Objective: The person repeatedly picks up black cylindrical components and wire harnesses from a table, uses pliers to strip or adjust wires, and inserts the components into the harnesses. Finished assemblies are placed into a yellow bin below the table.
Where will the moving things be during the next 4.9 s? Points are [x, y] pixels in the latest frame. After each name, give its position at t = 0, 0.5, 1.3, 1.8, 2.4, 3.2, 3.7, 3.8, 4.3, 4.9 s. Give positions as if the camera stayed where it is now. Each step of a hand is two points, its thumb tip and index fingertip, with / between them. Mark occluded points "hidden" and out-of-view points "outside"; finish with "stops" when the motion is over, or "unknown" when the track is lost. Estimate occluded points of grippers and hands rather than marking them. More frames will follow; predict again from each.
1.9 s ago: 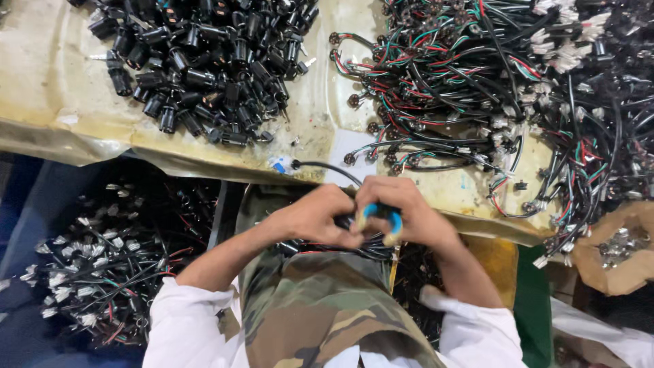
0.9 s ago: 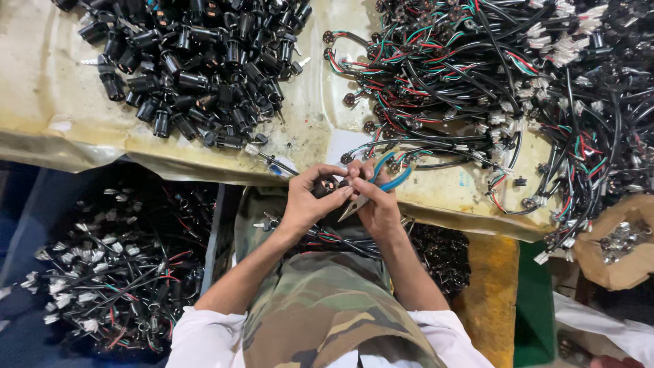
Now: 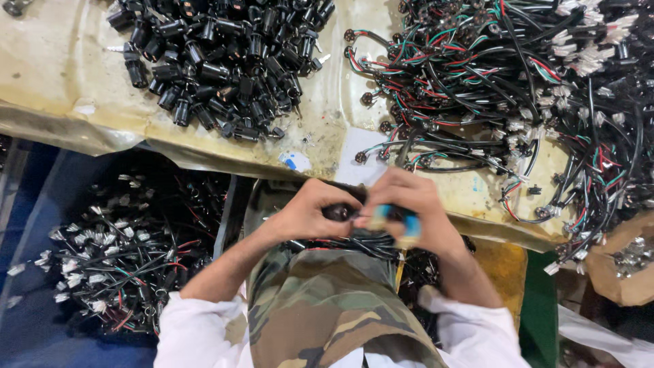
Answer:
blue-handled pliers: [393, 220] [463, 245] [472, 258] [420, 166] [379, 146] [371, 159] [391, 209] [388, 204] [457, 250] [463, 212]
black cylindrical switch: [337, 212] [360, 238] [376, 253] [312, 251] hidden hidden hidden hidden hidden hidden
black wire harness: [402, 158] [382, 184] [386, 190] [335, 269] hidden hidden hidden hidden hidden hidden
black cylindrical switch: hidden hidden hidden hidden [272, 36] [339, 162] [357, 224] [348, 211] [375, 264] [318, 257]
black wire harness: [429, 144] [429, 144] [429, 144] [437, 139] [430, 144] [434, 145] [342, 174] [349, 181] [373, 217] [387, 271]
left hand: [350, 232]/[347, 215] [372, 250]/[377, 232] [389, 264]/[391, 238] [323, 272]/[341, 268] [270, 66]/[281, 44] [351, 176]/[346, 153] [364, 234]/[361, 218] [363, 229]/[362, 214] [388, 277]/[377, 263] [340, 279]/[347, 273]
right hand: [374, 220]/[376, 209] [441, 255]/[422, 236] [465, 264]/[435, 266] [396, 176]/[393, 159] [363, 159]/[367, 158] [368, 169]/[376, 153] [368, 223]/[372, 205] [362, 204]/[369, 197] [470, 262]/[432, 263] [428, 202]/[432, 198]

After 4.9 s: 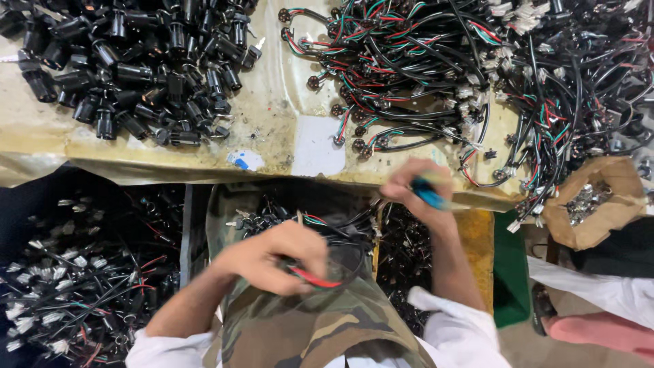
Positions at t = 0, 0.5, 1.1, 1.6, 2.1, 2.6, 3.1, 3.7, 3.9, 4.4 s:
blue-handled pliers: [427, 192] [384, 163] [347, 156] [391, 153] [333, 159] [330, 149] [347, 211] [414, 216] [414, 220] [377, 157]
black cylindrical switch: hidden hidden [271, 127] [333, 162] [296, 173] [293, 182] [318, 220] [342, 258] [341, 257] [294, 227]
black wire harness: hidden hidden [404, 146] [427, 166] [390, 160] [395, 152] [314, 155] [331, 185] [326, 189] [340, 230]
black wire harness: hidden hidden hidden hidden hidden hidden [401, 151] [401, 151] [401, 151] [420, 156]
left hand: [311, 283]/[318, 275] [279, 183]/[275, 174] [283, 142]/[266, 117] [338, 172]/[339, 150] [319, 183]/[305, 154] [310, 193]/[308, 177] [330, 241]/[334, 224] [354, 264]/[349, 247] [357, 264]/[346, 253] [291, 245]/[302, 228]
right hand: [392, 188]/[395, 183] [363, 159]/[367, 145] [357, 166]/[352, 140] [378, 160]/[388, 142] [326, 161]/[336, 146] [324, 158]/[334, 144] [345, 222]/[340, 209] [420, 224]/[395, 208] [412, 236]/[386, 216] [370, 164]/[380, 145]

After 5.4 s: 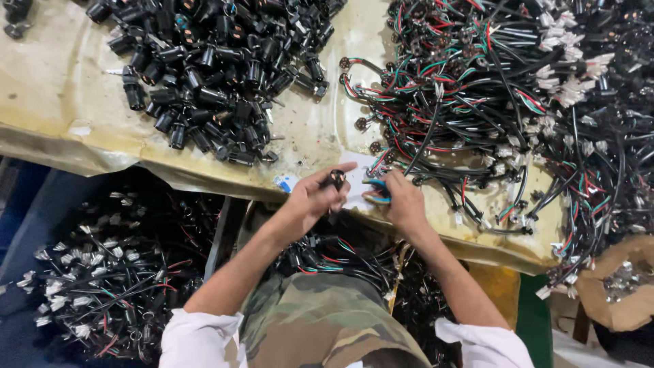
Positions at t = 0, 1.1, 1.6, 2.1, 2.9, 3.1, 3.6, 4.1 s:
blue-handled pliers: [378, 191] [448, 282] [404, 185] [352, 193] [424, 233] [474, 275] [457, 278] [450, 232]
black cylindrical switch: [335, 181] [364, 296] [323, 247] hidden hidden hidden hidden hidden
black wire harness: [434, 187] [368, 223] [364, 266] hidden hidden hidden hidden hidden
black cylindrical switch: hidden hidden hidden [298, 77] [348, 205] [361, 225] [356, 260] [347, 283]
black wire harness: hidden hidden hidden [416, 169] [401, 163] [424, 202] [367, 202] [371, 235]
left hand: [336, 194]/[351, 169] [381, 305]/[363, 289] [326, 279]/[336, 248] [307, 100]/[311, 83] [357, 216]/[353, 190] [359, 240]/[372, 220] [371, 268]/[374, 251] [347, 307]/[352, 292]
right hand: [370, 200]/[380, 186] [454, 297]/[414, 295] [405, 184]/[413, 173] [354, 203]/[361, 188] [390, 230]/[401, 220] [398, 251]/[418, 242] [431, 250]/[423, 248] [433, 226]/[425, 236]

